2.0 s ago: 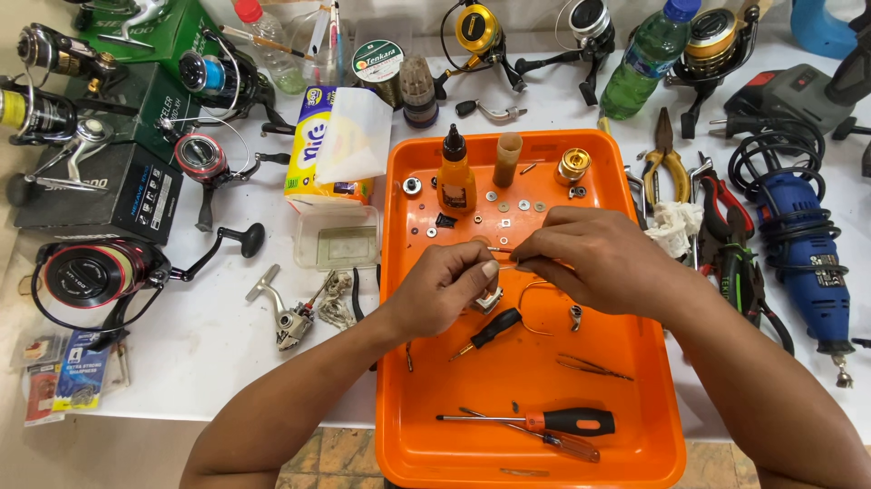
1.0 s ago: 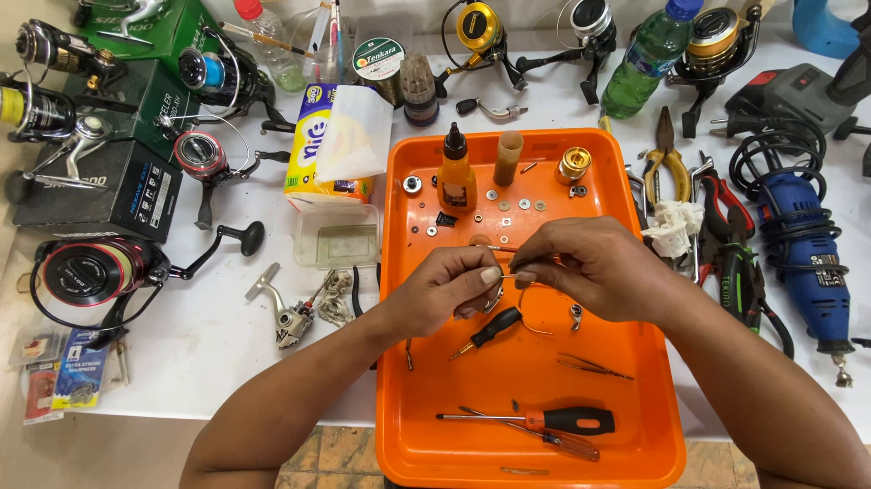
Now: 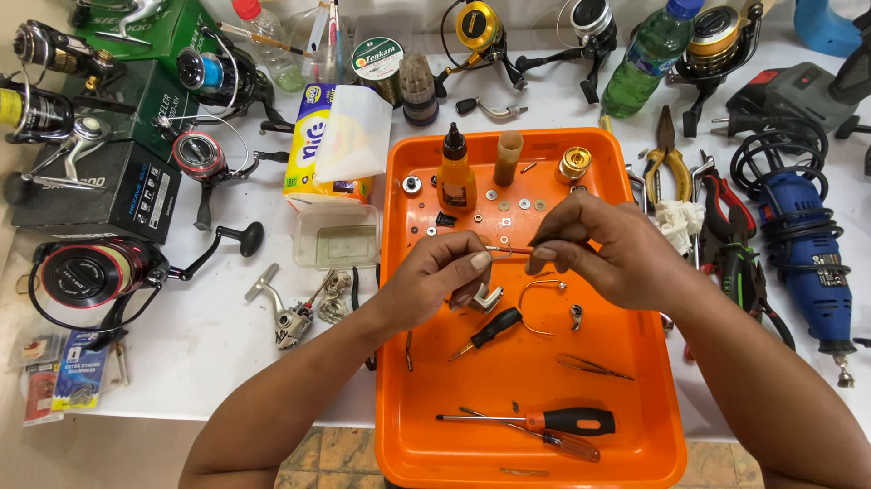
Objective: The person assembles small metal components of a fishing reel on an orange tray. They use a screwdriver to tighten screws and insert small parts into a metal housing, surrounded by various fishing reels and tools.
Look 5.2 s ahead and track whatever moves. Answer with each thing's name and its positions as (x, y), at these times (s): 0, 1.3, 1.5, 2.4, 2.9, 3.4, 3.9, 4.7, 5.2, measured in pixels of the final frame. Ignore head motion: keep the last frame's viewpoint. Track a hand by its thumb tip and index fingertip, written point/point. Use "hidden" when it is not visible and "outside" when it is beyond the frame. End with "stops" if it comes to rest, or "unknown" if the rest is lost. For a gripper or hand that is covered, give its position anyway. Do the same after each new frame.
thin curved metal wire clip: (495, 259) (533, 289) (529, 289) (523, 281) (501, 275) (521, 290) (528, 293) (528, 292) (506, 278)
small dark piece of sandpaper: (536, 262) (518, 293) (517, 296) (522, 285) (525, 279) hidden hidden hidden (546, 224)
left hand: (485, 255)/(491, 277) (503, 294)/(518, 303) (506, 297)/(520, 306) (506, 300)/(517, 304) (490, 281)/(506, 287) (505, 305)/(516, 313) (511, 311)/(515, 322) (513, 308)/(517, 319) (494, 284)/(504, 303)
right hand: (542, 248)/(533, 236) (516, 310)/(516, 291) (514, 310)/(517, 296) (519, 294)/(527, 291) (528, 284)/(531, 283) (514, 305)/(526, 283) (506, 323)/(530, 297) (517, 306)/(527, 287) (547, 226)/(551, 246)

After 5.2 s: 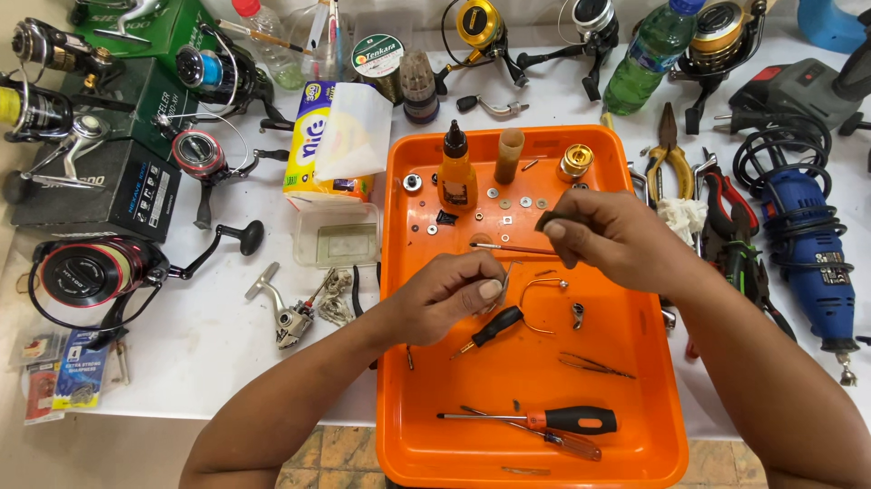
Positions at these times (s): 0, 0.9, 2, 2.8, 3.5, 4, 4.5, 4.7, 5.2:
thin curved metal wire clip: (506, 276) (500, 264) (506, 270) hidden hidden (504, 264) (509, 258) (511, 264) (511, 271)
small dark piece of sandpaper: (547, 221) (515, 270) (514, 265) (511, 263) (509, 261) (519, 255) (529, 268) (531, 268) (519, 264)
left hand: (495, 282)/(505, 301) (495, 264)/(499, 268) (501, 272)/(505, 274) (508, 282)/(502, 276) (503, 271)/(500, 270) (497, 265)/(497, 269) (492, 265)/(498, 267) (496, 270)/(500, 271) (509, 270)/(515, 273)
right hand: (547, 224)/(552, 244) (525, 269)/(517, 269) (516, 273)/(520, 268) (522, 269)/(519, 262) (514, 266)/(514, 255) (526, 265)/(518, 259) (534, 255)/(518, 264) (532, 260)/(519, 269) (526, 271)/(516, 274)

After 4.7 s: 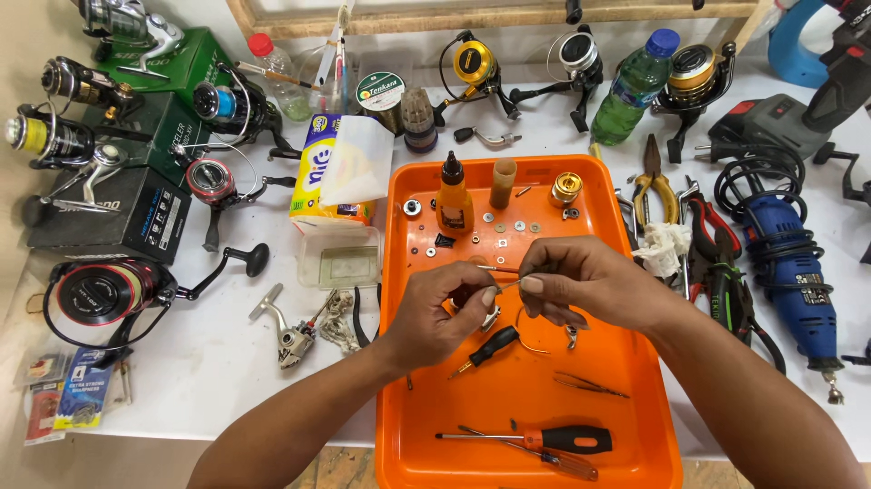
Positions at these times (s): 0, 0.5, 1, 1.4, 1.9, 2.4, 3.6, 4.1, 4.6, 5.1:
thin curved metal wire clip: (506, 285) (507, 293) hidden hidden hidden hidden hidden (518, 299) (503, 279) (504, 283)
small dark piece of sandpaper: (525, 289) (514, 286) (515, 277) (520, 322) (517, 278) hidden hidden (548, 267) (528, 267) (520, 277)
left hand: (492, 291)/(496, 292) (504, 291)/(510, 294) (512, 301)/(516, 302) (522, 348)/(519, 352) (517, 302)/(519, 302) (514, 295)/(521, 298) (516, 306)/(527, 312) (511, 298)/(520, 300) (510, 291)/(518, 281) (511, 295)/(521, 288)
right hand: (526, 282)/(514, 291) (521, 292)/(511, 296) (516, 281)/(523, 295) (521, 325)/(526, 337) (519, 286)/(521, 292) (521, 294)/(521, 300) (520, 316)/(523, 314) (552, 258)/(551, 276) (537, 266)/(533, 258) (523, 282)/(526, 280)

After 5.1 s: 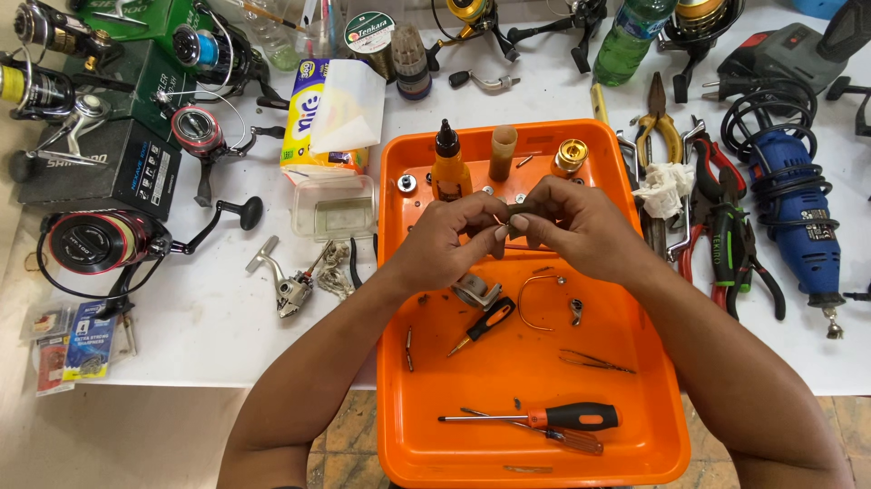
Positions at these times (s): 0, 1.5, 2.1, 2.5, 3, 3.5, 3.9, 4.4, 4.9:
thin curved metal wire clip: (499, 221) (518, 243) (513, 230) (508, 225) (523, 230) (525, 236) hidden hidden hidden
small dark piece of sandpaper: (516, 216) (523, 249) (520, 232) (515, 228) (531, 238) (532, 249) (527, 268) (536, 272) (544, 271)
left hand: (506, 232)/(516, 224) (511, 238)/(523, 235) (508, 234)/(518, 229) (506, 228)/(520, 221) (508, 232)/(526, 228) (510, 234)/(526, 230) (511, 245)/(530, 246) (512, 249)/(532, 252) (513, 251)/(536, 255)
right hand: (518, 220)/(522, 219) (535, 245)/(532, 237) (531, 228)/(523, 203) (523, 224)/(525, 214) (533, 234)/(531, 209) (532, 243)/(530, 223) (528, 267)/(522, 238) (534, 269)/(514, 227) (541, 264)/(518, 218)

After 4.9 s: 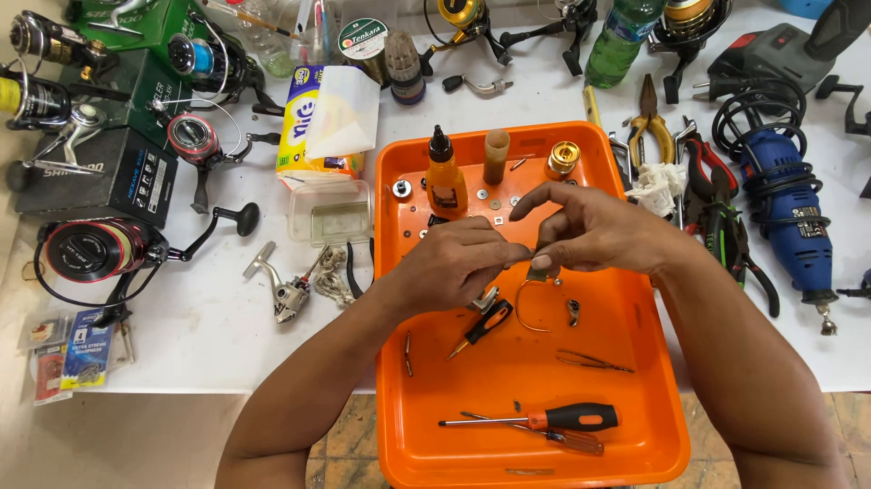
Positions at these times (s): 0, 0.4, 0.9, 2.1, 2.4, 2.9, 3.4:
right hand: (535, 267)/(512, 221) (526, 271)/(504, 229) (531, 267)/(506, 222) (530, 273)/(501, 223) (525, 278)/(495, 225) (537, 267)/(505, 196) (529, 269)/(497, 202)

